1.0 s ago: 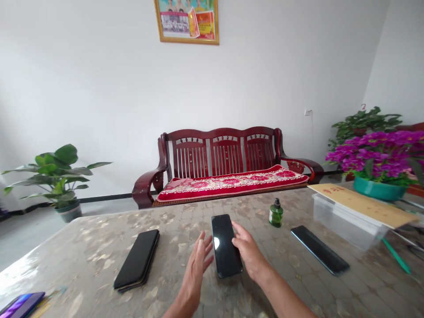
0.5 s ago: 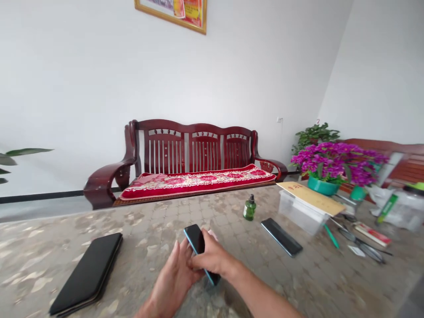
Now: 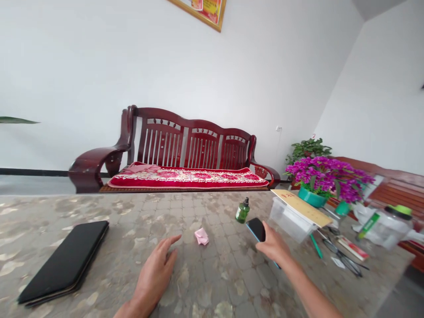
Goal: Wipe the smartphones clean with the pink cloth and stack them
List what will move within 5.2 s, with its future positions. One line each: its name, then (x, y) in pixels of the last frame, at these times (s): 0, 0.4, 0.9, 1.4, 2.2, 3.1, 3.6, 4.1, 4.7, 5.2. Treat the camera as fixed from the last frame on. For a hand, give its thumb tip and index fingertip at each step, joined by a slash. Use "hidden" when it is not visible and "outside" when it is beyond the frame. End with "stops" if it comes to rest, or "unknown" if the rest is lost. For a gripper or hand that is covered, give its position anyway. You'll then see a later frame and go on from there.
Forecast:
black smartphone: (68, 258) (68, 258) (68, 258) (68, 258) (68, 258) (76, 254) (56, 258) (72, 251) (175, 255) (182, 251)
left hand: (174, 250)/(179, 240) (174, 254)/(181, 248) (174, 256)/(182, 249) (173, 257)/(182, 249) (132, 239)/(143, 220) (83, 239)/(73, 237) (70, 237)/(60, 235) (110, 222)/(97, 229) (182, 234)/(179, 236) (180, 239)/(180, 231)
right hand: (262, 246)/(261, 223) (264, 241)/(268, 227) (260, 237)/(268, 228) (260, 237)/(267, 227) (200, 231)/(201, 235) (199, 232)/(200, 235) (199, 232)/(200, 235) (199, 232)/(200, 235) (207, 223)/(204, 225) (202, 227)/(200, 228)

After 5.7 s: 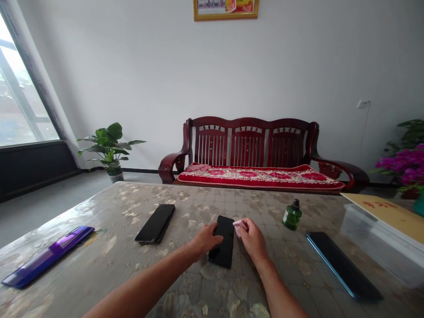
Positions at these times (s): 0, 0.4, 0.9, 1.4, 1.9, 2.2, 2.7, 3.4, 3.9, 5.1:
small pink cloth: (238, 226) (239, 226) (234, 221) (226, 231) (224, 221) (225, 231) (220, 240) (217, 233) (216, 229) (224, 237)
right hand: (240, 226)/(238, 224) (240, 224)/(238, 223) (236, 222)/(235, 222) (230, 234)/(224, 236) (228, 221)/(224, 227) (228, 232)/(223, 233) (226, 241)/(219, 246) (221, 233)/(218, 240) (221, 227)/(217, 235) (231, 236)/(223, 240)

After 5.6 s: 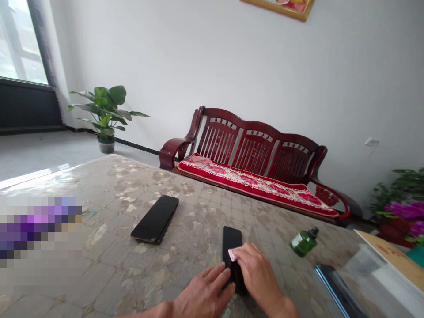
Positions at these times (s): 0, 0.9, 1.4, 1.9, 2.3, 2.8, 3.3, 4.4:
small pink cloth: (233, 254) (228, 244) (228, 260) (228, 263) (231, 263) (230, 264) (229, 266) (234, 254)
right hand: (241, 257)/(232, 260) (237, 245)/(230, 252) (236, 258)/(228, 264) (236, 264)/(228, 270) (235, 266)/(228, 272) (233, 267)/(228, 273) (231, 269)/(227, 273) (242, 258)/(233, 256)

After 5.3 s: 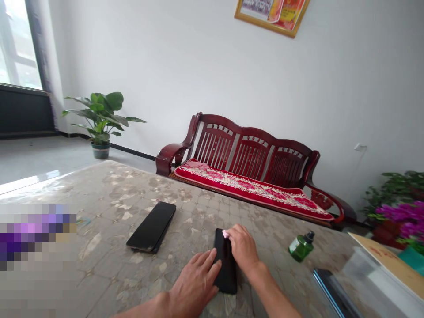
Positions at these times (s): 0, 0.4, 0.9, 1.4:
small pink cloth: (226, 233) (225, 251) (219, 247) (216, 244)
right hand: (232, 235)/(226, 240) (233, 250)/(225, 255) (226, 246)/(219, 252) (224, 243)/(217, 248)

